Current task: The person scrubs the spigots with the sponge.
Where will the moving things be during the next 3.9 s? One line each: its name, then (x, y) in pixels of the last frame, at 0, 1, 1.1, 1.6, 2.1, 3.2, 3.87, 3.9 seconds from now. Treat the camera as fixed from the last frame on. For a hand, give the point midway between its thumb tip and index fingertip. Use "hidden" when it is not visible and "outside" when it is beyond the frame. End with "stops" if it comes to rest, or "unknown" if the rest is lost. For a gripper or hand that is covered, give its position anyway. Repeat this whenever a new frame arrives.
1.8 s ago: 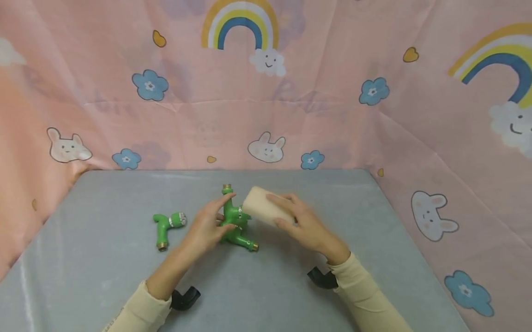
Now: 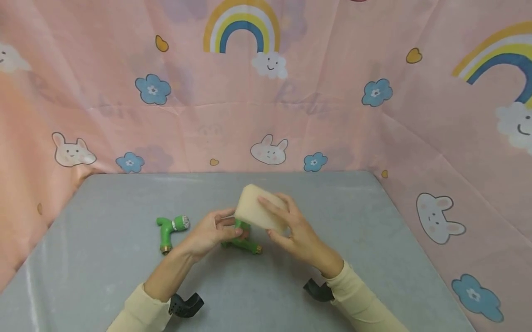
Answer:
cream sponge: (260, 209) (265, 204) (271, 202) (261, 206) (277, 199) (268, 202) (261, 209) (261, 209)
green spigot: (241, 226) (241, 221) (240, 216) (239, 227) (238, 213) (239, 216) (238, 221) (238, 221)
right hand: (272, 214) (277, 210) (282, 207) (274, 212) (286, 205) (279, 207) (269, 214) (270, 214)

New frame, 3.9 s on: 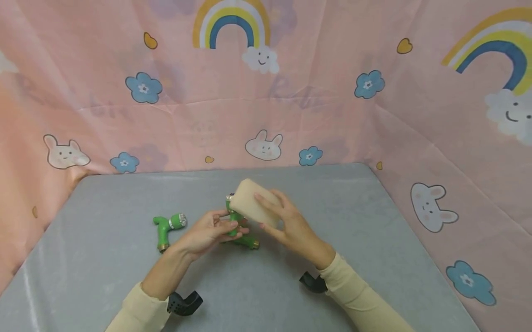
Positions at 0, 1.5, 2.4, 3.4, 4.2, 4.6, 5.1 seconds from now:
cream sponge: (256, 205) (264, 203) (280, 205) (277, 207) (273, 208) (280, 204) (268, 208)
green spigot: (234, 218) (232, 208) (230, 203) (234, 207) (234, 213) (232, 205) (232, 205)
left hand: (250, 217) (243, 211) (232, 205) (235, 207) (240, 210) (233, 204) (235, 205)
right hand: (265, 210) (276, 207) (289, 208) (285, 210) (281, 211) (289, 207) (278, 210)

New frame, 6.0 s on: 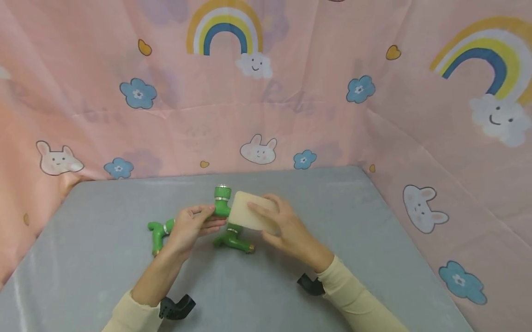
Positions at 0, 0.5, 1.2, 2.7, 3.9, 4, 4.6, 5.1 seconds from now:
cream sponge: (253, 212) (270, 204) (267, 210) (258, 208) (262, 213) (264, 213) (264, 209) (274, 215)
green spigot: (222, 207) (218, 204) (218, 204) (226, 212) (230, 213) stops
left hand: (226, 208) (220, 204) (220, 204) (239, 214) stops
right hand: (264, 217) (279, 207) (276, 211) (269, 213) (271, 216) (274, 215) (275, 210) (281, 213)

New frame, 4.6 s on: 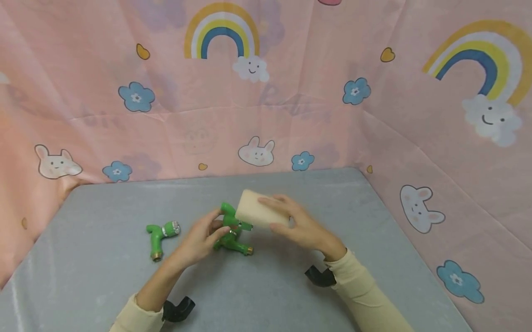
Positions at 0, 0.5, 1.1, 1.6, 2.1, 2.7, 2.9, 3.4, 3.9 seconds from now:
cream sponge: (262, 210) (271, 215) (262, 215) (267, 203) (271, 208) (261, 213) (271, 208) (255, 219) (263, 217)
right hand: (272, 211) (279, 214) (271, 216) (276, 210) (279, 212) (270, 216) (279, 211) (265, 222) (271, 220)

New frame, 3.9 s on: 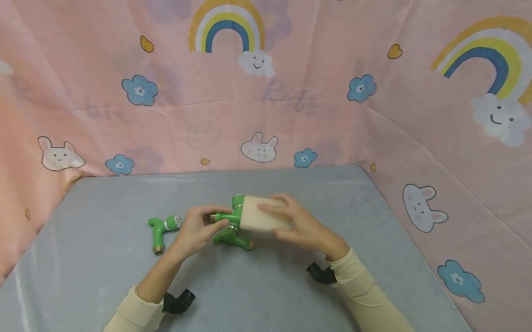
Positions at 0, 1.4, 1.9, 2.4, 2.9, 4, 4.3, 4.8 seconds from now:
cream sponge: (265, 214) (275, 210) (265, 208) (272, 206) (276, 206) (269, 210) (257, 216) (271, 211)
green spigot: (234, 215) (239, 217) (245, 227) (243, 223) (242, 220) (233, 215) (225, 213) (224, 215)
left hand: (239, 218) (240, 220) (245, 226) (243, 224) (240, 221) (236, 216) (235, 211) (228, 205)
right hand: (274, 217) (283, 213) (274, 211) (280, 209) (285, 208) (277, 214) (268, 220) (279, 215)

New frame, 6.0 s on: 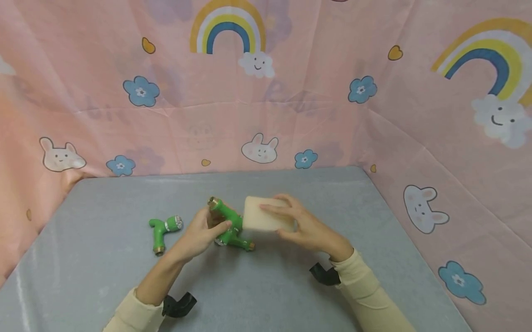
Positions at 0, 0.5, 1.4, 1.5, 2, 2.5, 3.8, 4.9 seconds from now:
cream sponge: (268, 215) (255, 212) (264, 204) (269, 202) (276, 198) (277, 198) (276, 198) (274, 201)
green spigot: (230, 218) (238, 239) (239, 230) (239, 228) (216, 221) (209, 226) (204, 235) (203, 235)
left hand: (242, 216) (253, 221) (247, 226) (244, 224) (220, 212) (214, 215) (205, 233) (182, 205)
right hand: (277, 217) (267, 217) (275, 208) (278, 207) (287, 202) (287, 202) (287, 203) (284, 206)

